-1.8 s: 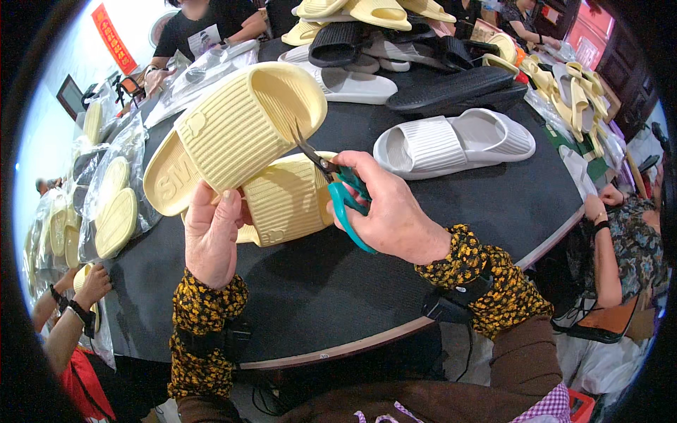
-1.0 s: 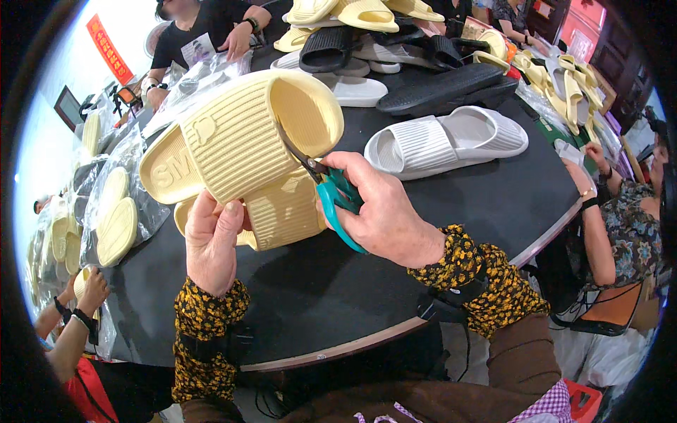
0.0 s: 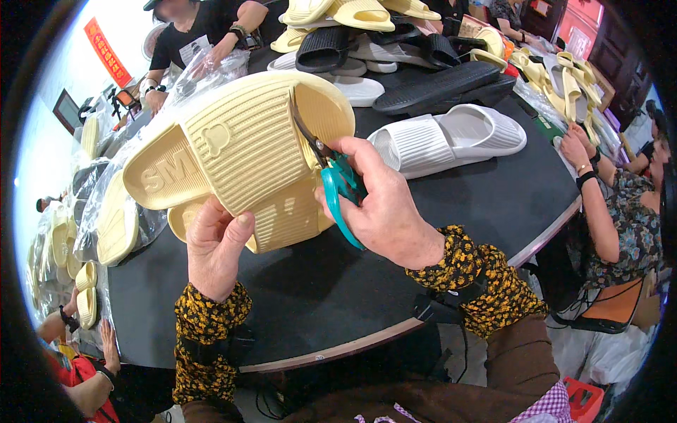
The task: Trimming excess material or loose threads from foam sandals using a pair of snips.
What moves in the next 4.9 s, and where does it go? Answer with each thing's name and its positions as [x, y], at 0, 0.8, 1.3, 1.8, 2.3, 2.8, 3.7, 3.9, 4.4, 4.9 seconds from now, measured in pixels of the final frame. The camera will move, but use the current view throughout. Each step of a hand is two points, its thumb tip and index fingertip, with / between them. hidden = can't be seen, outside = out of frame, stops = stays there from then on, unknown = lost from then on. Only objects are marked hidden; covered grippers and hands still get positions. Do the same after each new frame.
teal-handled snips: [331, 171] [328, 174] [323, 185] [324, 188] [320, 186] [324, 198] [334, 193] stops
pair of yellow foam sandals: [252, 169] [246, 169] [244, 170] [242, 171] [248, 184] [246, 193] [258, 215] [257, 215] [262, 206] [270, 204]
left hand: [245, 219]/[242, 185] [236, 208]/[239, 186] [229, 202]/[231, 177] [226, 200]/[234, 179] [218, 200]/[225, 172] [201, 196]/[215, 175] [238, 204]/[254, 184] [238, 203]/[254, 184] [246, 206]/[259, 191] [240, 211]/[252, 192]
right hand: [322, 192]/[334, 145] [326, 190]/[330, 154] [319, 204]/[320, 164] [321, 208]/[322, 167] [326, 205]/[322, 166] [338, 210]/[330, 182] [339, 206]/[333, 177] stops

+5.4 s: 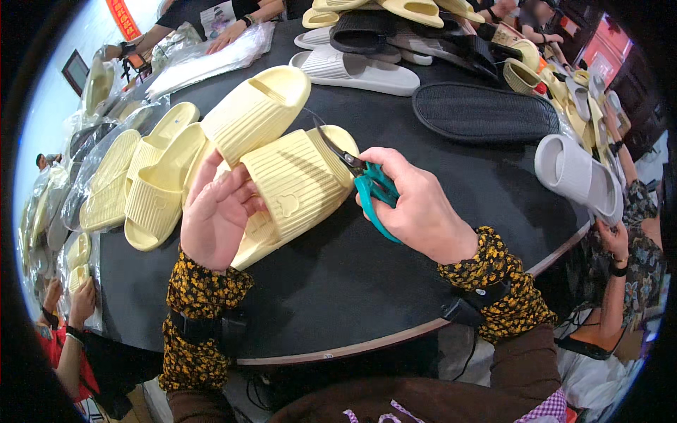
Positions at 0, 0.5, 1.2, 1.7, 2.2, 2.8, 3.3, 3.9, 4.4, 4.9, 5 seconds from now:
teal-handled snips: [366, 178] [364, 180] [365, 181] [375, 165] [388, 147] [396, 137] [397, 136] [398, 131] [403, 121] [393, 130] [394, 130]
pair of yellow foam sandals: [262, 161] [262, 148] [258, 147] [272, 152] [293, 155] [292, 161] [288, 159] [290, 160] [289, 158] [298, 160] [300, 164]
left hand: [225, 175]/[236, 141] [205, 171]/[217, 132] [201, 171]/[214, 133] [219, 184]/[226, 141] [245, 207]/[246, 151] [258, 237]/[261, 161] [261, 241]/[262, 165] [259, 235]/[263, 162] [265, 248]/[271, 174] [257, 237]/[264, 164] [247, 222]/[252, 156]
right hand: [369, 195]/[369, 161] [376, 197]/[371, 163] [379, 196]/[374, 166] [374, 181]/[374, 148] [385, 165]/[394, 133] [403, 157]/[417, 124] [407, 154]/[414, 118] [405, 150]/[418, 112] [410, 145]/[423, 106] [403, 148]/[412, 114] [401, 149]/[411, 115]

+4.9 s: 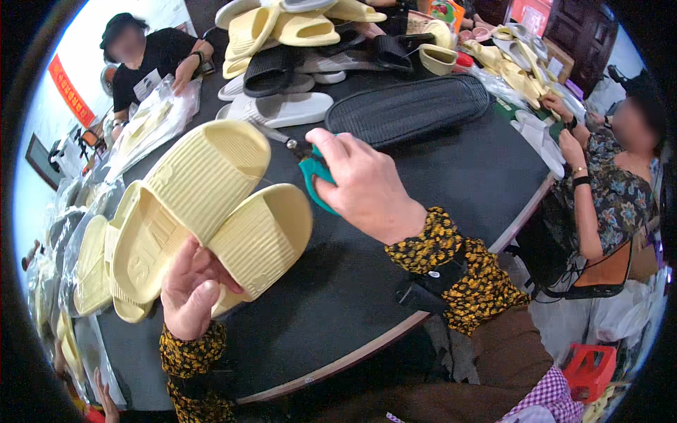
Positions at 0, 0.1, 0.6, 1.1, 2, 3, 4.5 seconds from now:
teal-handled snips: [305, 159] [306, 158] [327, 133] [347, 122] [330, 152] [336, 143] [304, 156]
pair of yellow foam sandals: [217, 217] [221, 219] [252, 164] [370, 101] [360, 103] stops
pair of yellow foam sandals: [118, 259] [118, 259] [118, 259] [118, 259] [118, 259] [167, 249] [247, 232]
left hand: [212, 287]/[206, 223] [202, 276]/[196, 218] [222, 161]/[235, 139] [319, 98]/[316, 94] [94, 284]/[90, 274] [214, 249]/[220, 241] [282, 244]/[284, 229]
right hand: [320, 172]/[316, 139] [320, 173]/[316, 140] [320, 149]/[336, 102] [329, 135]/[355, 93] [322, 162]/[326, 141] [325, 157]/[333, 132] [304, 166]/[311, 141]

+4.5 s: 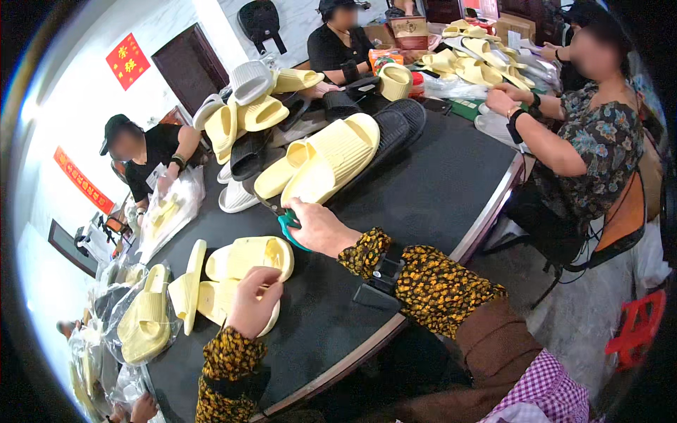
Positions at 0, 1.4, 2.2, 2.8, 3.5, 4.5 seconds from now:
teal-handled snips: [285, 218] [298, 223] [302, 220] [307, 212] [284, 241] [261, 253]
pair of yellow foam sandals: [243, 280] [246, 285] [246, 285] [246, 285] [261, 290] [265, 298]
left hand: [277, 287]/[278, 276] [245, 306]/[240, 289] [252, 312]/[253, 298] [227, 286]/[219, 276] [246, 296]/[241, 270] [245, 301]/[247, 282]
right hand: [286, 226]/[287, 205] [297, 230]/[297, 214] [299, 227]/[302, 211] [301, 223]/[302, 201] [285, 247]/[279, 233] [262, 265]/[259, 246]

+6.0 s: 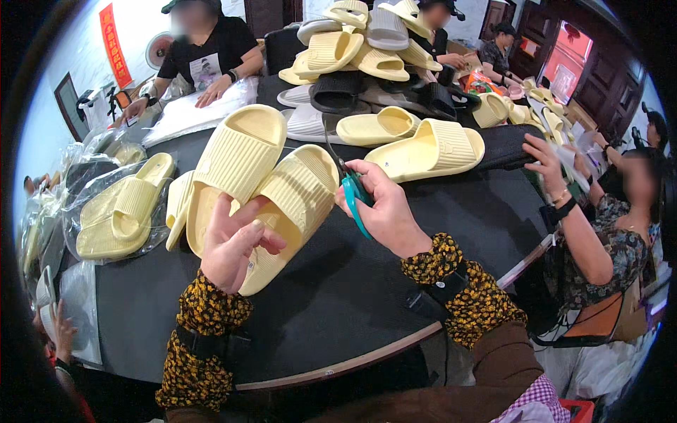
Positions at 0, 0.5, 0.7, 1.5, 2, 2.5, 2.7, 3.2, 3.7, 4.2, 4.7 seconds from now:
teal-handled snips: [350, 185] [336, 199] [333, 201] [342, 195] [338, 206] [338, 208] [338, 207] [340, 206] [335, 199] [336, 199] [341, 199]
pair of yellow foam sandals: [262, 196] [274, 207] [270, 209] [257, 197] [255, 196] [261, 199] [261, 199] [263, 199] [273, 199] [275, 200] [279, 198]
left hand: [260, 224]/[248, 181] [271, 229]/[262, 185] [270, 223]/[259, 186] [253, 212]/[243, 181] [245, 209]/[234, 178] [248, 209]/[242, 181] [247, 210]/[240, 180] [248, 211]/[241, 180] [261, 218]/[254, 185] [269, 219]/[264, 191] [274, 222]/[270, 195]
right hand: [339, 197]/[344, 171] [327, 215]/[329, 181] [326, 218]/[328, 182] [336, 212]/[338, 175] [343, 222]/[339, 192] [343, 221]/[341, 196] [344, 220]/[341, 195] [344, 217]/[342, 195] [344, 212]/[341, 181] stops

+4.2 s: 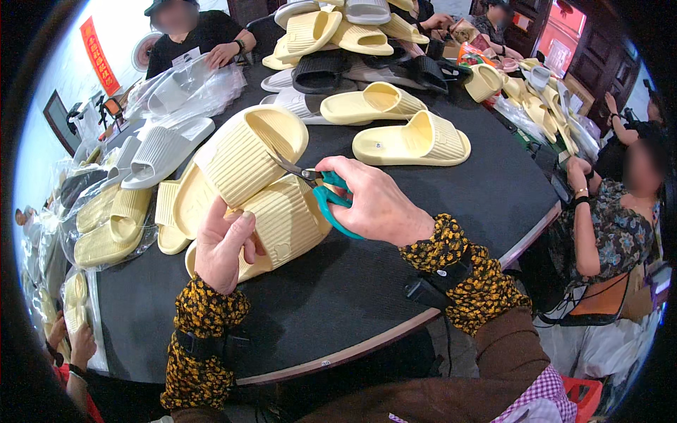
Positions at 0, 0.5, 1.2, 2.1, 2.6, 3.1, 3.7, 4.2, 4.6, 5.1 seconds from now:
teal-handled snips: [319, 184] [324, 184] [325, 174] [331, 173] [332, 170] [335, 168] [354, 148] [348, 154] [345, 150] [325, 183]
pair of yellow foam sandals: [256, 191] [260, 188] [263, 186] [255, 187] [253, 188] [253, 188] [259, 188] [258, 189] [268, 184] [326, 116]
left hand: [248, 212]/[244, 183] [255, 215]/[250, 187] [251, 218]/[248, 188] [266, 223]/[260, 190] [268, 225]/[263, 191] [269, 225]/[264, 188] [263, 224]/[259, 187] [258, 225]/[254, 190] [237, 213]/[235, 181] [291, 112]/[287, 87]
right hand: [330, 197]/[326, 168] [329, 197]/[326, 169] [326, 189]/[324, 160] [330, 188]/[331, 157] [332, 186]/[335, 151] [336, 183]/[338, 152] [339, 162]/[349, 132] [332, 166]/[340, 139] [333, 159]/[343, 149] [320, 160]/[327, 148]

